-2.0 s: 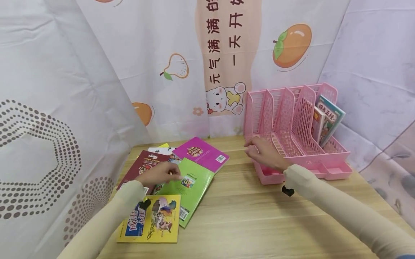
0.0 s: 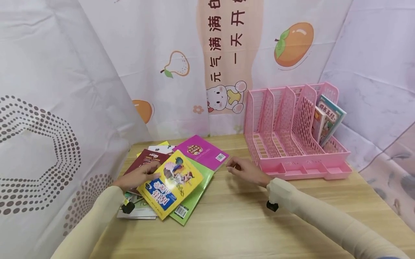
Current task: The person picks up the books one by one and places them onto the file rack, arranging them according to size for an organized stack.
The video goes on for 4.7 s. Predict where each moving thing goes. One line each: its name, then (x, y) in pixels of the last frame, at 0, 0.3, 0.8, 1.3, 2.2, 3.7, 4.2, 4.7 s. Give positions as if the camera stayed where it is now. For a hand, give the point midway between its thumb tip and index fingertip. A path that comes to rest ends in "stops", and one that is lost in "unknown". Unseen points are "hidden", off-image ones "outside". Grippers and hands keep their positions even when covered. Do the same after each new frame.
yellow book with blue title patch: (170, 184) (176, 176) (187, 184) (194, 165) (198, 160) (207, 154) (216, 145) (240, 129)
left hand: (163, 176) (167, 170) (179, 174) (185, 171) (195, 160) (197, 168) (200, 172) (206, 172)
right hand: (231, 170) (231, 170) (217, 171) (224, 167) (218, 183) (221, 172) (230, 166) (246, 150)

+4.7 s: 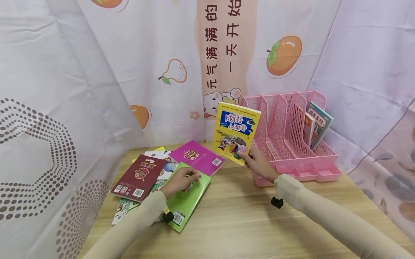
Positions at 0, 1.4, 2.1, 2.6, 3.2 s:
yellow book with blue title patch: (236, 133) (284, 119) (303, 119) (315, 119) (320, 121)
left hand: (203, 176) (234, 172) (246, 171) (257, 170) (260, 167)
right hand: (242, 153) (284, 143) (300, 145) (310, 144) (318, 146)

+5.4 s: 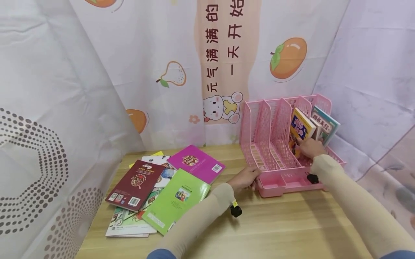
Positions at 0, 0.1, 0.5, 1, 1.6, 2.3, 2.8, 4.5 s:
green book: (177, 201) (177, 201) (177, 201) (177, 201) (177, 201) (177, 201) (177, 201) (188, 174)
left hand: (266, 175) (266, 175) (257, 170) (235, 161) (219, 164) (199, 167) (183, 172) (165, 172)

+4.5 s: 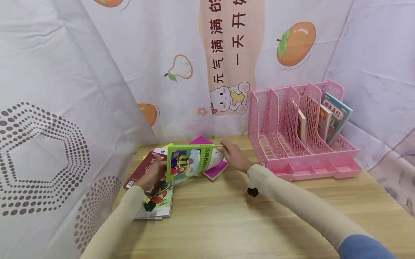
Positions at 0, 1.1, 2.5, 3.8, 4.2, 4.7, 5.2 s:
green book: (193, 161) (204, 150) (214, 152) (246, 134) (256, 130) (272, 124) (288, 119)
left hand: (175, 162) (191, 164) (197, 172) (216, 172) (222, 172) (232, 171) (247, 171)
right hand: (221, 150) (218, 158) (224, 159) (256, 145) (266, 141) (281, 137) (296, 135)

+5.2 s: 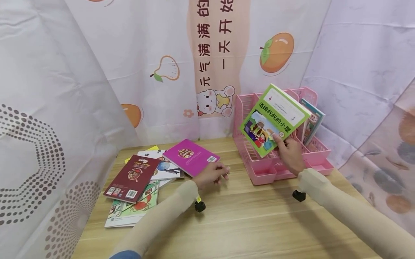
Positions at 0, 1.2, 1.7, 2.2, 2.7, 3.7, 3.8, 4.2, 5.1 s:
green book: (275, 121) (294, 120) (300, 119) (310, 118) (316, 116) (300, 123) (297, 123) (296, 123) (291, 125)
left hand: (233, 172) (254, 168) (255, 166) stops
right hand: (278, 137) (297, 135) (302, 134) (311, 133) (318, 132) (305, 138) (304, 139) (300, 139) (299, 140)

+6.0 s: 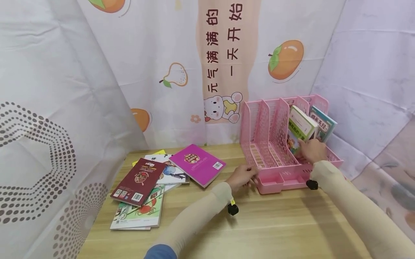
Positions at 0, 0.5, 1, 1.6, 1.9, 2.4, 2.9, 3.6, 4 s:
left hand: (264, 174) (251, 168) (234, 164) (216, 164) (210, 164) (199, 167) (185, 166) (152, 172) (132, 183)
right hand: (306, 146) (291, 145) (274, 148) (252, 151) (242, 155) (231, 162) (222, 168) (218, 173) (218, 174)

